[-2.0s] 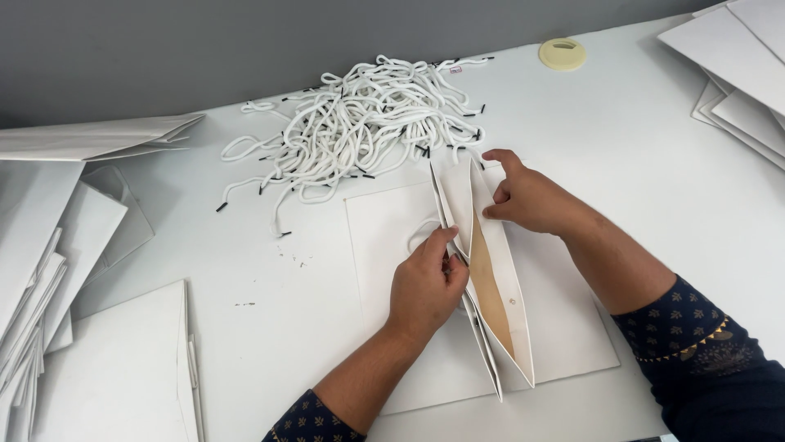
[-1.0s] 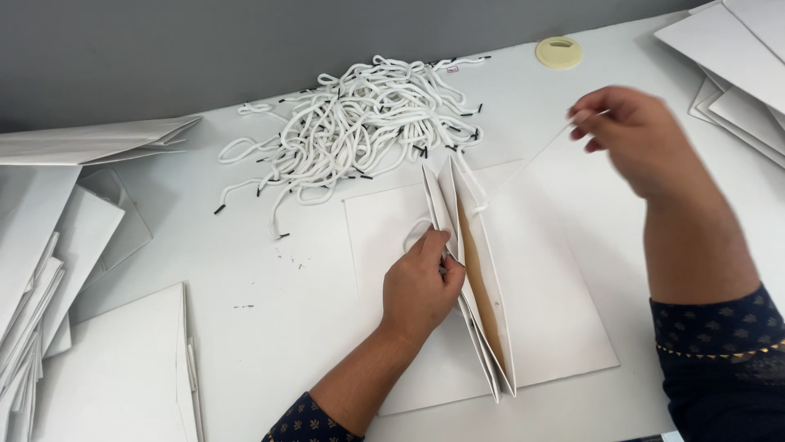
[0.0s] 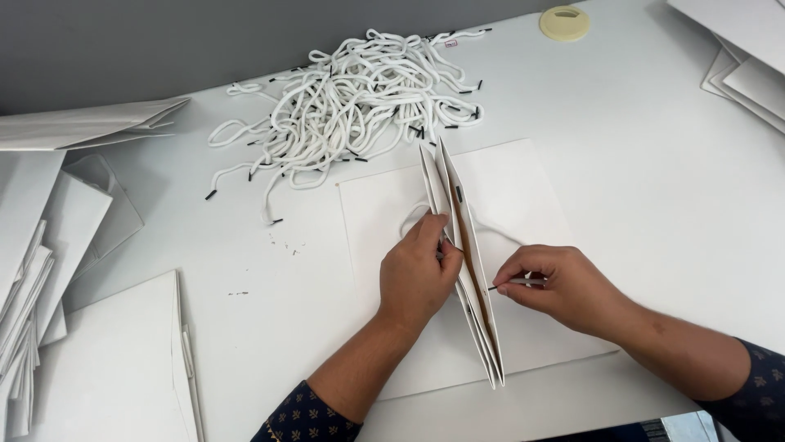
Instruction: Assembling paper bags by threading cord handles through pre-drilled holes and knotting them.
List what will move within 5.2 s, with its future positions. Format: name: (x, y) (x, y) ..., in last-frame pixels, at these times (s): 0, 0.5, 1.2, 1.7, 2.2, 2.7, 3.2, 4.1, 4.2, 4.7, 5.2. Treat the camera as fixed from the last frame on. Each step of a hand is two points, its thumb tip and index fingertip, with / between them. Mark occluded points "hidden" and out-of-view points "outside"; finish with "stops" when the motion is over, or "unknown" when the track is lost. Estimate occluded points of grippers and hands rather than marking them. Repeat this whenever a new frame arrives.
white paper bag with round logo: (469, 268) (466, 266) (470, 265) (473, 263) (477, 261) (473, 262) (468, 261) (466, 277) (456, 283) (430, 306) (408, 248)
white cord with black tips: (505, 237) (512, 239) (511, 236) (512, 237) (517, 233) (504, 235) (493, 283) hidden hidden hidden hidden
left hand: (444, 244)/(444, 221) (445, 245)/(445, 222) (445, 243)/(447, 219) (447, 242)/(447, 221) (448, 242)/(448, 220) (445, 241)/(446, 218) (445, 240)/(446, 218) (417, 271)/(386, 225) (409, 289)/(375, 241) (335, 253)/(300, 232) (296, 365)/(267, 314)
right hand: (503, 288)/(497, 283) (496, 307)/(471, 274) (504, 303)/(480, 282) (511, 297)/(485, 292) (507, 290)/(500, 281) (517, 208)/(514, 203) (514, 291)/(500, 286) (530, 198)/(546, 179) (524, 206)/(542, 189) (496, 236)/(484, 214) (509, 191)/(485, 182)

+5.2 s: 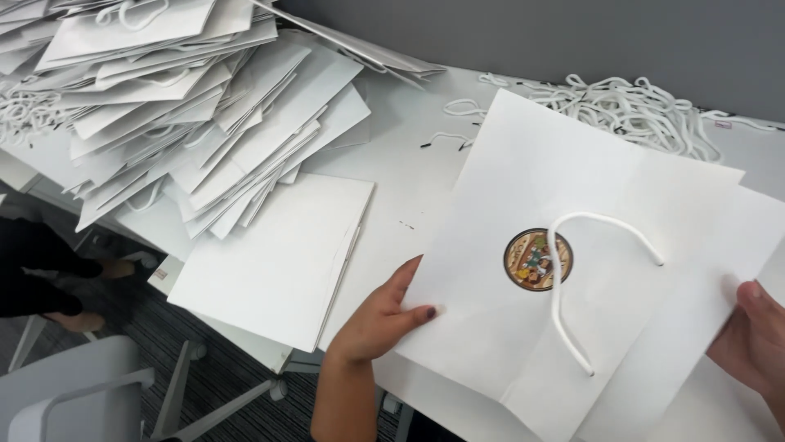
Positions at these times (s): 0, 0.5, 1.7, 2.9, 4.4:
white paper bag with round logo: (577, 270) (207, 66) hidden hidden hidden
white paper bag with round logo: hidden hidden outside (721, 362) (643, 339)
left hand: (434, 307)/(427, 255) (131, 91)/(126, 78) (496, 257)/(509, 234) (588, 386)/(596, 311) (576, 307)/(581, 253)
right hand: (728, 275)/(692, 251) (645, 254)/(616, 256) outside (760, 342)/(713, 345) (712, 275)/(692, 258)

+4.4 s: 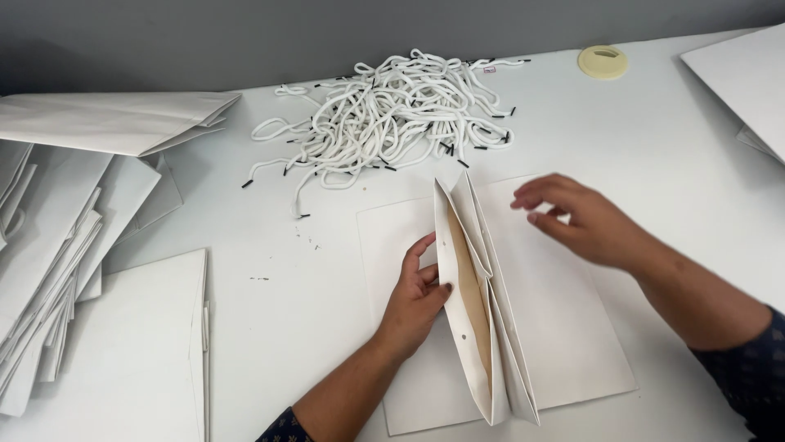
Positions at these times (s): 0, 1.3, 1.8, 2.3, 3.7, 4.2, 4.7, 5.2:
white paper bag with round logo: (488, 307) (496, 301) (491, 294) (495, 298) (496, 306) (487, 304) (470, 298) (474, 285)
white cord with black tips: hidden (696, 139) hidden hidden (580, 244) (574, 249) (422, 276) (447, 242)
white cord with black tips: hidden (540, 188) (555, 184) (583, 176) stops
white cord with black tips: hidden (515, 157) (527, 158) (549, 161) stops
left hand: (450, 286)/(437, 236) (460, 282)/(453, 240) (456, 279)/(448, 237) (458, 283)/(450, 242) (460, 286)/(447, 239) (450, 249)/(448, 241) (315, 353)/(325, 350) (469, 305)/(467, 295)
right hand: (531, 214)/(515, 206) outside/(774, 62) unknown

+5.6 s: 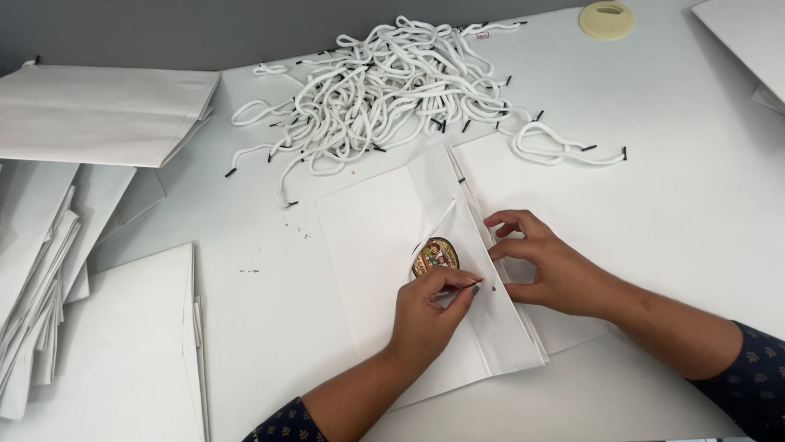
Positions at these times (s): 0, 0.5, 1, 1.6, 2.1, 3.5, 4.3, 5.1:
white paper bag with round logo: (464, 268) (458, 267) (457, 265) (455, 273) (433, 294) (473, 275) stops
white cord with black tips: (435, 228) (432, 227) (428, 236) (373, 249) (361, 280) hidden hidden hidden
white cord with black tips: (570, 153) (570, 153) (570, 153) (570, 153) (570, 153) (570, 153) (586, 145) (730, 101)
left hand: (474, 291)/(470, 285) (479, 294)/(473, 293) (478, 299)/(472, 287) (373, 250)/(359, 267) (445, 249)/(396, 207) (461, 268)/(419, 217) (435, 264)/(437, 220) (441, 263)/(440, 224)
right hand: (500, 291)/(484, 264) (501, 292)/(495, 280) (510, 270)/(518, 270) (497, 261)/(480, 233) (479, 314)/(442, 280) (488, 245)/(481, 234) (627, 149)/(641, 144) outside

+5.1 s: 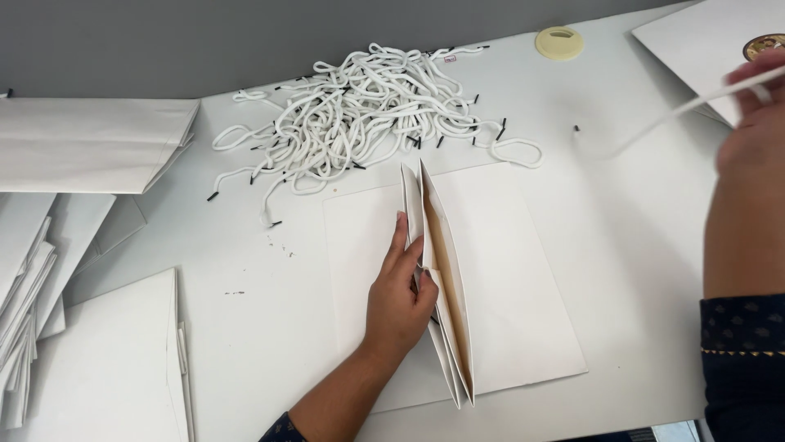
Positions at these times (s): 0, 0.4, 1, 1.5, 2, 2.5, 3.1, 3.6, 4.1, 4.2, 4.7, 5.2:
white cord with black tips: (675, 114) (590, 133) (512, 185) (457, 222) (514, 243) (485, 237) (598, 182) (491, 249) (487, 252) (487, 252) (485, 250) (484, 242)
right hand: (742, 79)/(748, 72) (587, 134)/(586, 133) (459, 225)/(449, 217) (467, 201)/(454, 193) (490, 187)/(482, 191) (468, 211)/(464, 210) (708, 124)/(705, 122) (494, 310)/(491, 305) (476, 322)/(480, 320) (477, 324)/(479, 322) (464, 328)/(454, 306) (479, 324)/(482, 314)

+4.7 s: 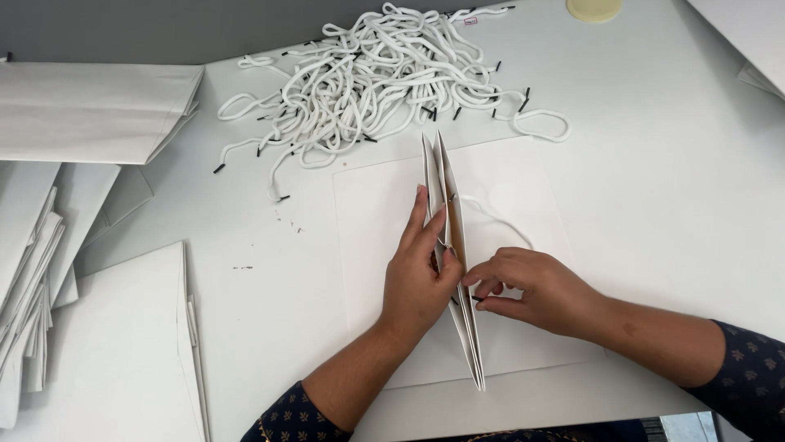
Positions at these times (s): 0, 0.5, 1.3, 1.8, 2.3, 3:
white cord with black tips: (513, 227) (514, 218) (519, 218) (515, 221) (523, 217) (504, 302)
right hand: (483, 307)/(473, 284) (499, 304)/(503, 293) (502, 299)/(481, 293) (508, 306)/(483, 297) (505, 295)/(487, 288) (508, 316)/(498, 314)

